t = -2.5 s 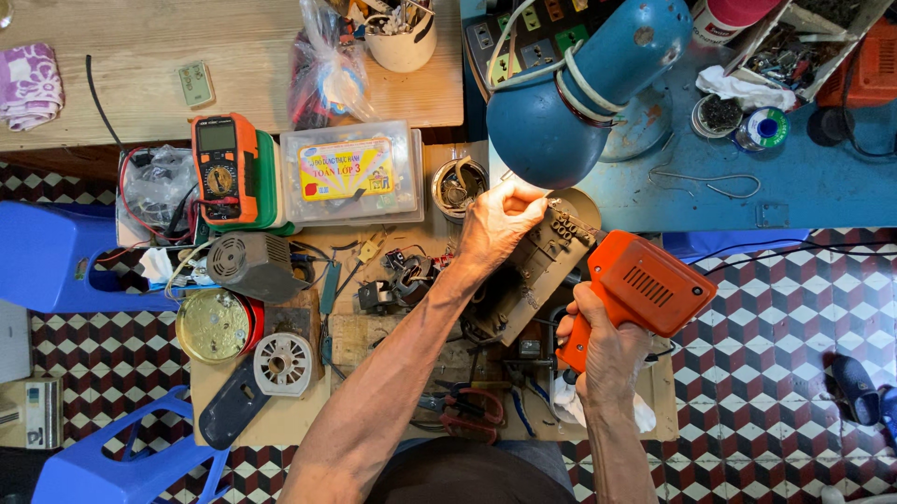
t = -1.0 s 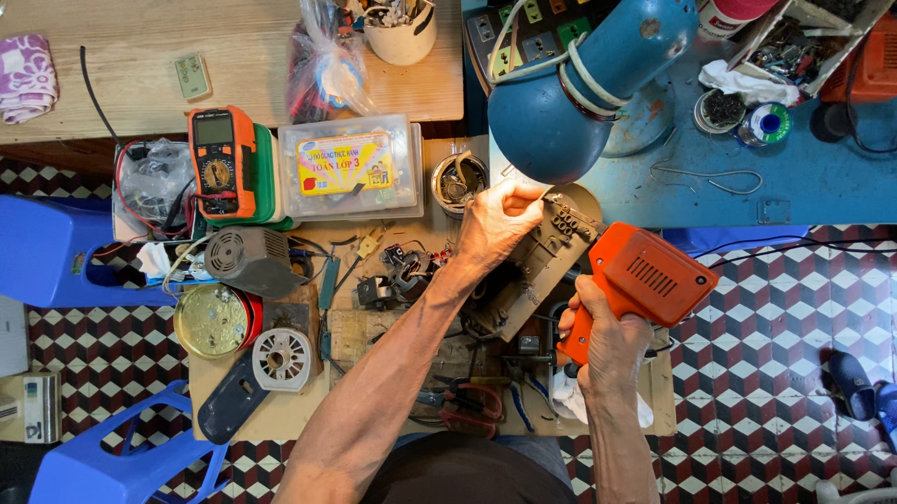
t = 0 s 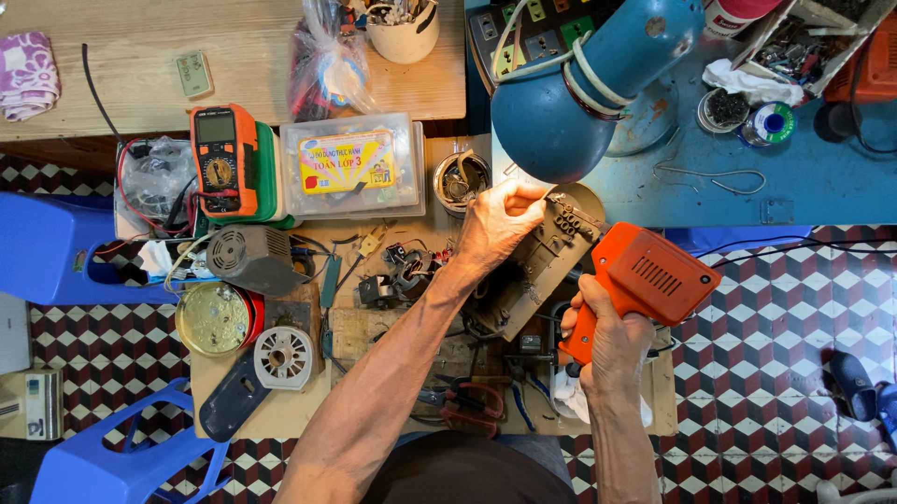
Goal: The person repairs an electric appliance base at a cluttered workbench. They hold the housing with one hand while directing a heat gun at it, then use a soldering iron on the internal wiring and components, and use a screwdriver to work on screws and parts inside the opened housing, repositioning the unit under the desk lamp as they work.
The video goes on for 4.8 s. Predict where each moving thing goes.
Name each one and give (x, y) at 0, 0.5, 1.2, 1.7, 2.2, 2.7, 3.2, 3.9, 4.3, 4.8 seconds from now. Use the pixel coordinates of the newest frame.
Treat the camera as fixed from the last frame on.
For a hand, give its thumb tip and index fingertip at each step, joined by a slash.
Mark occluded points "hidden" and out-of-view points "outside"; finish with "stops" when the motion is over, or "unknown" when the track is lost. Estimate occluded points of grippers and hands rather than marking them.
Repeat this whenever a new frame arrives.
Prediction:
orange soldering gun: (646, 279) (646, 278) (665, 281) (654, 271) (646, 270) (618, 282) (614, 310) (618, 293) stops
left hand: (543, 206)/(541, 192) (543, 207)/(543, 193) (537, 203)/(538, 188) (537, 203)/(537, 189) (536, 203)/(536, 190) (506, 250)/(508, 225) stops
right hand: (585, 284)/(590, 282) (585, 284)/(592, 282) (599, 288)/(603, 283) (590, 281)/(599, 275) (586, 278)/(590, 276) (553, 288)/(566, 284) (551, 297)/(579, 289) (554, 288)/(574, 284) (555, 288)/(571, 284) (553, 289)/(568, 289)

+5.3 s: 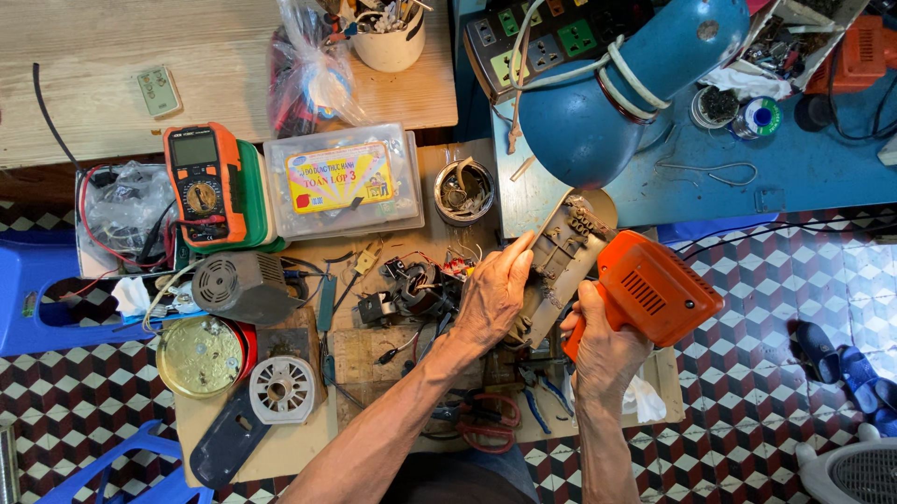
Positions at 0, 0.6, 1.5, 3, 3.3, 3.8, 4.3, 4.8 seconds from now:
orange soldering gun: (652, 290) (654, 292) (654, 295) (643, 285) (645, 278) (639, 278) (646, 275) (643, 271)
right hand: (585, 289)/(596, 288) (587, 294)/(598, 289) (587, 294)/(595, 290) (578, 309)/(591, 294) (579, 292)/(594, 287) (577, 288)/(596, 284) stops

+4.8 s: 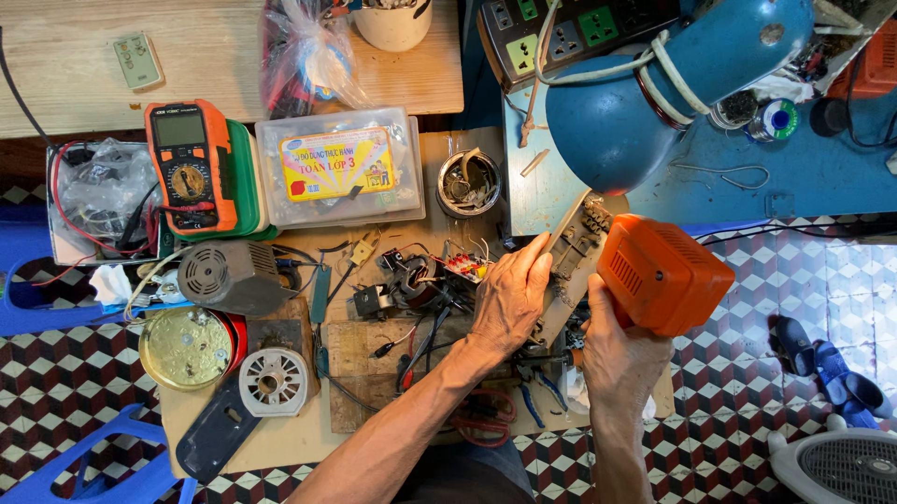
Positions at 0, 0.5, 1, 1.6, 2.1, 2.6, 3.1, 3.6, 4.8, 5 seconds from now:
orange soldering gun: (660, 276) (664, 283) (684, 300) (668, 302) (664, 298) (659, 298) (673, 313) (749, 366) (731, 270) (719, 259)
beige plastic appliance base housing: (568, 263) (568, 263) (568, 267) (571, 273) (572, 271) (573, 272) (574, 271) (579, 248) (585, 236) (575, 243)
left hand: (545, 259)/(542, 235) (543, 258)/(542, 234) (539, 264)/(540, 237) (534, 269)/(539, 244) (537, 268)/(540, 242) (535, 268)/(540, 242) (543, 267)/(538, 235) (591, 217)/(571, 180) (588, 192)/(570, 175) (578, 200)/(564, 182)
right hand: (597, 285)/(617, 281) (594, 294)/(611, 290) (614, 300)/(623, 292) (615, 304)/(613, 301) (615, 302)/(611, 297) (612, 302)/(606, 299) (625, 320)/(617, 313) (687, 363)/(682, 349) (687, 288)/(678, 280) (673, 284)/(671, 272)

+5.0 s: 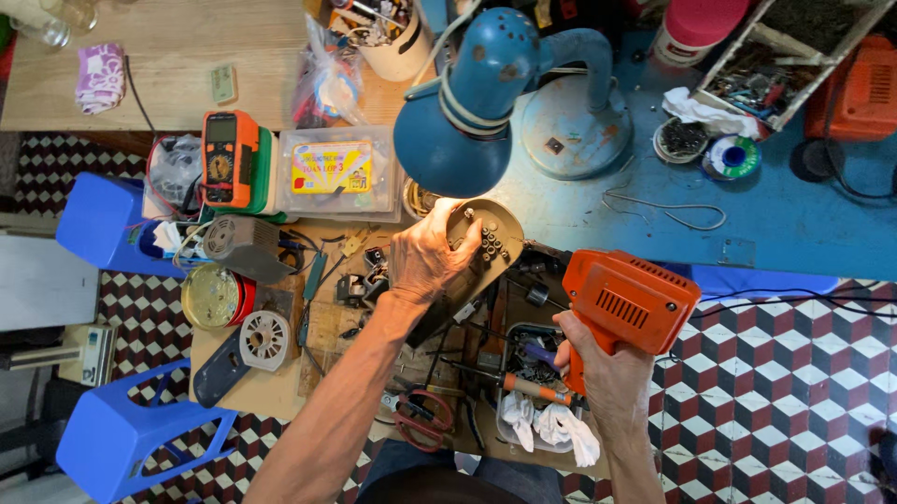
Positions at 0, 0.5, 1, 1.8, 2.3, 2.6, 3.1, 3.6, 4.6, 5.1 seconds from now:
orange soldering gun: (624, 302) (563, 234) (555, 208) (553, 204) (554, 213) (550, 208) (546, 210) (545, 212) (536, 213) (538, 218)
beige plastic appliance base housing: (471, 260) (421, 236) (438, 229) (444, 227) (450, 230) (441, 229) stops
left hand: (477, 219)/(465, 200) (421, 189)/(429, 189) (438, 184)/(443, 178) (462, 169)/(470, 140) (459, 176)/(471, 161) (443, 178)/(460, 171) stops
right hand: (565, 319)/(574, 308) (513, 266)/(524, 262) (507, 242)/(520, 248) (502, 240)/(518, 252) (499, 248)/(518, 251) (496, 241)/(517, 241) (490, 243)/(511, 240) (488, 244)/(510, 240) (478, 248)/(504, 242) (480, 250)/(506, 243)

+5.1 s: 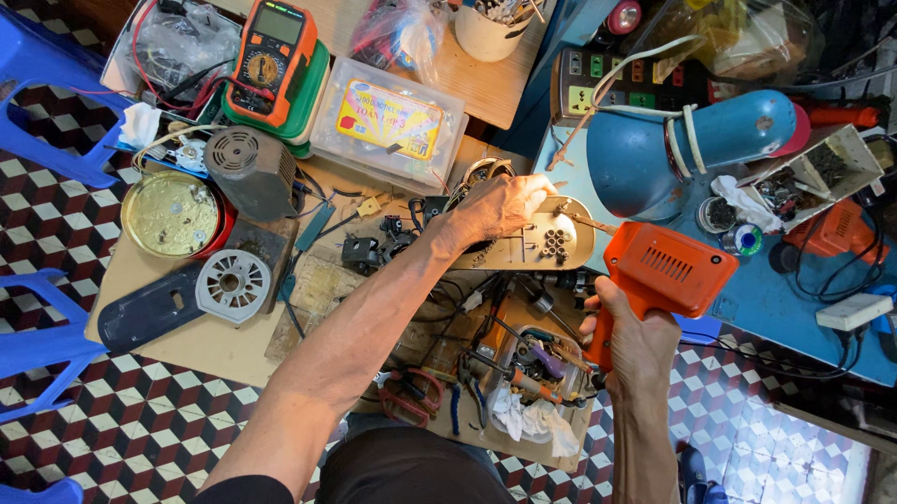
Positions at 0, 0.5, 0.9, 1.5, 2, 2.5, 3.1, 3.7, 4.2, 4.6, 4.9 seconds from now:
orange soldering gun: (664, 272) (662, 268) (662, 273) (687, 306) (642, 287) (625, 281) (613, 287) (617, 288) (617, 288) (624, 288) (625, 290)
left hand: (541, 193)/(551, 194) (543, 193)/(551, 195) (542, 195)/(551, 196) (566, 225)/(548, 204) (531, 225)/(525, 190) (529, 293)/(518, 183) (530, 290)/(521, 185) stops
right hand: (603, 281)/(612, 278) (600, 278)/(606, 276) (602, 283)/(608, 281) (623, 308)/(631, 300) (590, 294)/(593, 293) (577, 293)/(580, 296) (565, 298)/(572, 299) (570, 300)/(576, 298) (571, 301)/(582, 294) stops

